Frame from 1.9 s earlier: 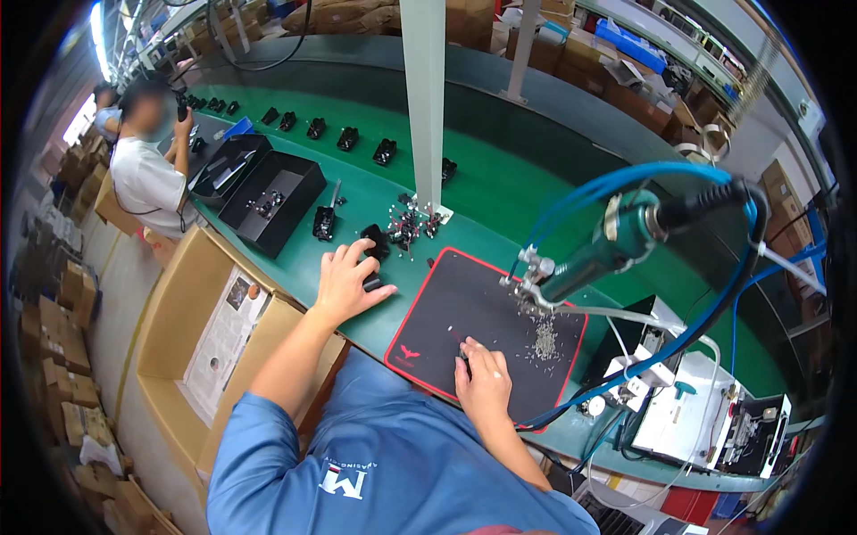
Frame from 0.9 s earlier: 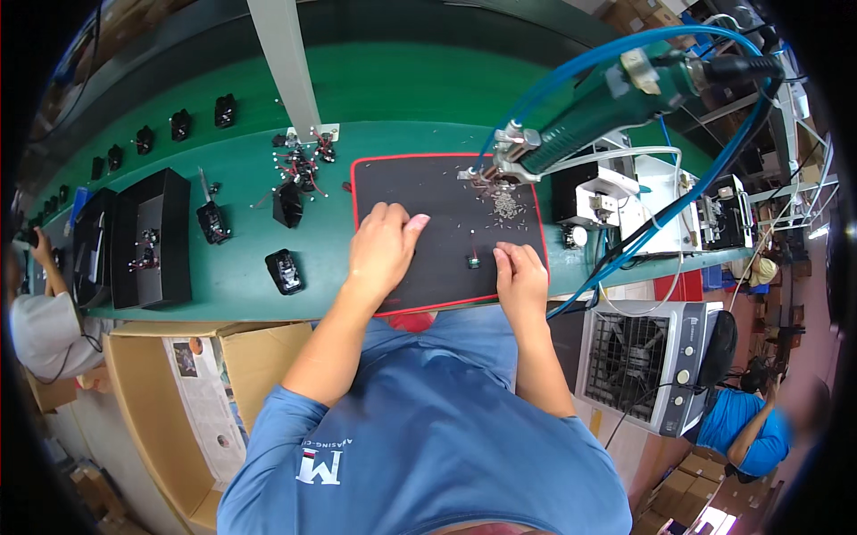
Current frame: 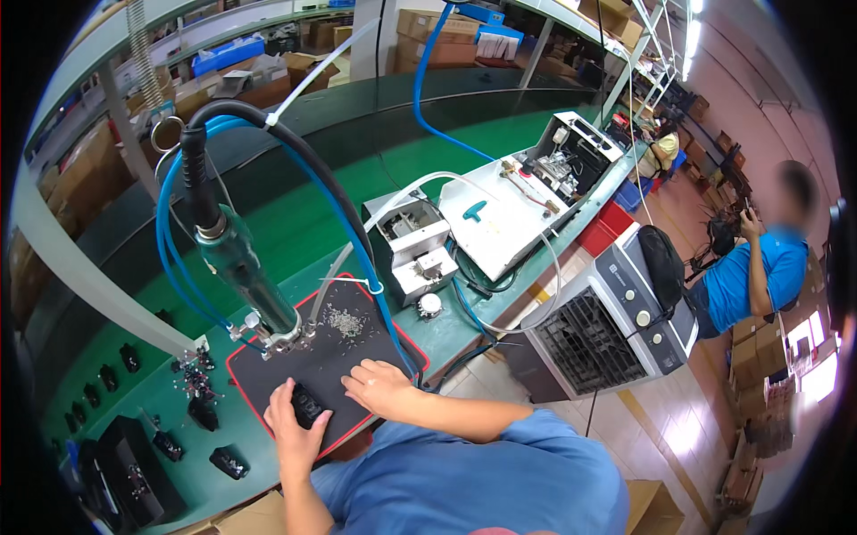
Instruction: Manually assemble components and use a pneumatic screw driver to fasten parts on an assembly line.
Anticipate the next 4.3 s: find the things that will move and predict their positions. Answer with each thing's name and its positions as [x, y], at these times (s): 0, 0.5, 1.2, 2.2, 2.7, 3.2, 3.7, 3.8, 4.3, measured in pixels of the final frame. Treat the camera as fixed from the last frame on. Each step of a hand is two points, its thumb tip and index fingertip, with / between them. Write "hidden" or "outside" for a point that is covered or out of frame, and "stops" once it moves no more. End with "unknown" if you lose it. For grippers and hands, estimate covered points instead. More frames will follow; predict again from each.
black plastic housing: [307, 405] [311, 407] [324, 400] [324, 402] [321, 400] stops
green pneumatic screwdriver: [241, 265] [241, 265] [241, 265] [241, 265] [244, 252] [283, 338] [291, 332] [293, 332] [297, 329]
left hand: [327, 419]/[288, 382] [332, 419]/[297, 383] [344, 414]/[307, 378] [349, 416]/[310, 380] [345, 413]/[312, 390] [346, 411]/[304, 383] stops
right hand: [350, 396]/[345, 385] [353, 404]/[346, 391] [340, 408]/[332, 402] [340, 397]/[326, 389] [268, 233]/[239, 223] [330, 360]/[256, 331] [325, 362]/[260, 332] [324, 363]/[260, 333] [320, 372]/[262, 342]

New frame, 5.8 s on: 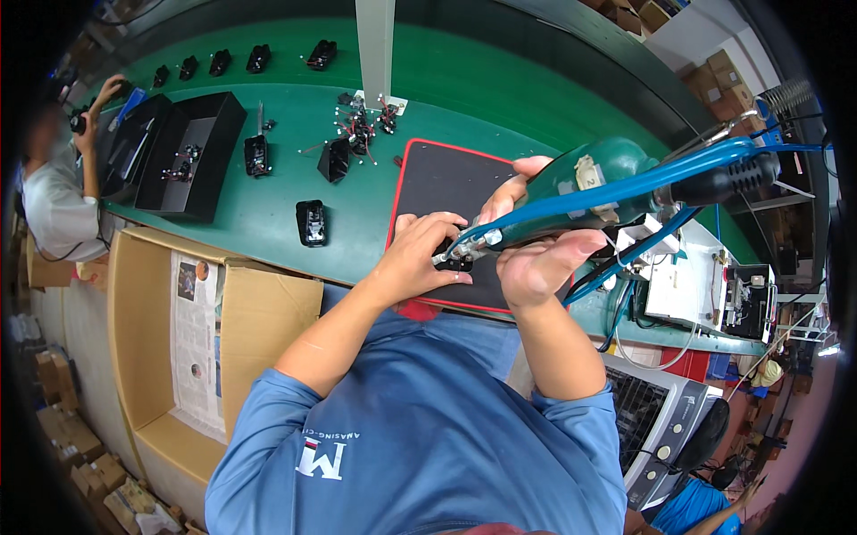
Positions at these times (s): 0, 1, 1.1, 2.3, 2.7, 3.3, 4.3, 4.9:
black plastic housing: [454, 254] [464, 80] [476, 79] [435, 67] stops
black plastic housing: [312, 223] hidden hidden [292, 288] [330, 260] [464, 261] [457, 248] [455, 250]
green pneumatic screwdriver: [580, 194] [658, 211] [665, 200] [679, 131] stops
small wired circuit board: hidden hidden hidden hidden [415, 265] [516, 279] [517, 291] [513, 268]
small wired circuit board: hidden hidden hidden hidden hidden [504, 285] hidden [475, 294]
left hand: [466, 283]/[458, 239] [453, 102]/[466, 57] [466, 103]/[475, 64] [295, 252]/[316, 234] [362, 272]/[334, 213] [461, 286]/[468, 233] [465, 272]/[464, 215] [453, 280]/[461, 220]
right hand: [608, 260]/[515, 162] [582, 228]/[613, 186] [611, 234]/[634, 195] [374, 153]/[373, 140] [446, 260]/[441, 252] [496, 294]/[511, 265] [504, 283]/[505, 269] [478, 295]/[475, 279]

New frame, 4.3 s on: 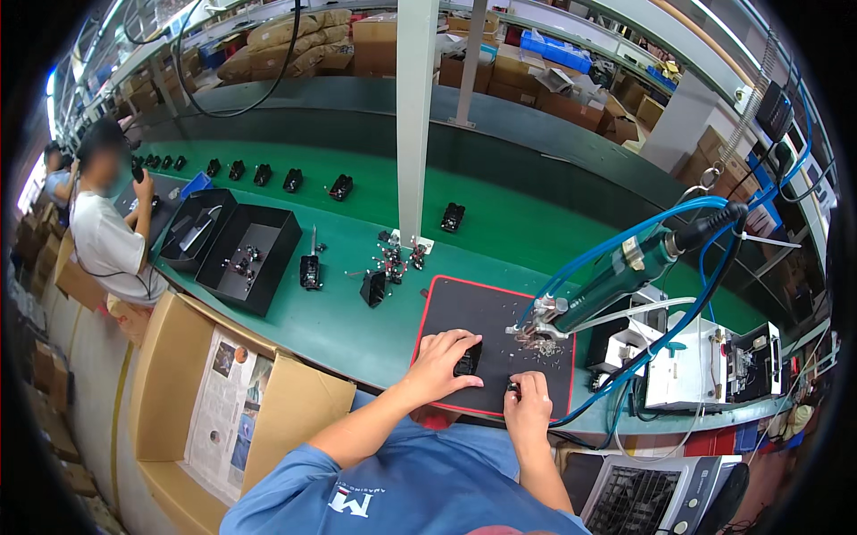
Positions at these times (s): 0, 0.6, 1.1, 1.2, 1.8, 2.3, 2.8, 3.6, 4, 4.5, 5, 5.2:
green pneumatic screwdriver: [623, 274] [623, 274] [623, 274] [623, 274] [623, 274] [623, 274] [623, 274] [604, 278] [588, 307] [575, 313] [574, 308] [570, 303]
small wired circuit board: [513, 388] [509, 367] stops
small wired circuit board: hidden [485, 402] [477, 391] [475, 389] [482, 392] [467, 377] [465, 376] [460, 368] hidden hidden hidden hidden
left hand: [478, 384]/[477, 336] [467, 391]/[474, 340] [465, 388]/[474, 339] [464, 386]/[474, 339] [464, 391]/[476, 342] [465, 391]/[476, 345] [461, 388]/[474, 347] [470, 387]/[470, 346] [471, 387]/[462, 365] stops
right hand: [512, 393]/[512, 381] [489, 404]/[485, 390] [480, 401]/[479, 388] [477, 398]/[478, 386] [485, 396]/[485, 388] [470, 384]/[472, 375] [466, 382]/[467, 371] [635, 314]/[562, 247] [607, 353]/[525, 285] [587, 355]/[518, 293] stops

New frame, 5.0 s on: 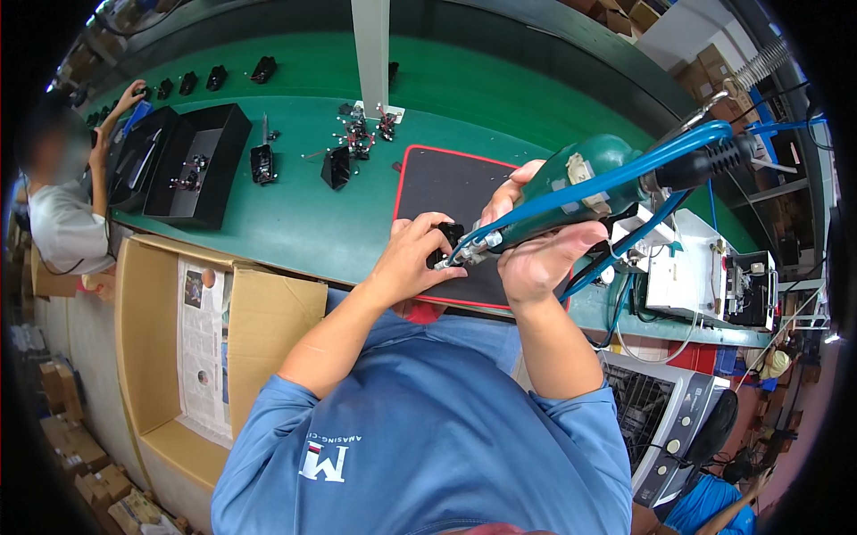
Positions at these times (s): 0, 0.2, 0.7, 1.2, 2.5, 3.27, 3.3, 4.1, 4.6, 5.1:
black plastic housing: [446, 245] [448, 246] [448, 243] [447, 252] [446, 252] [459, 124] [462, 113] [437, 80] stops
black plastic housing: [336, 167] [336, 167] [336, 167] [336, 167] [336, 167] [336, 167] [336, 167] [336, 167] [413, 232] [452, 240]
green pneumatic screwdriver: [572, 190] [567, 184] [600, 174] [557, 179] [561, 187] [646, 141] [638, 147] [614, 145] stops
small wired circuit board: [506, 257] [506, 257] [506, 257] [506, 257] [506, 257] [506, 257] [506, 257] [496, 260] [497, 268] [507, 281]
left hand: [460, 277]/[446, 253] [459, 277]/[446, 253] [458, 276]/[447, 244] [460, 285]/[458, 225] [460, 286]/[458, 225] [458, 164]/[458, 113] [455, 142]/[454, 96] [340, 166]/[314, 148] [404, 227]/[423, 213] [445, 275]/[451, 216]
right hand: [613, 247]/[512, 167] [613, 245]/[510, 169] [665, 240]/[542, 137] [604, 232]/[496, 151] [598, 242]/[497, 153] [715, 207]/[644, 107] [698, 208]/[651, 115] [491, 265]/[502, 256] [495, 277]/[499, 270] [509, 287]/[512, 282]

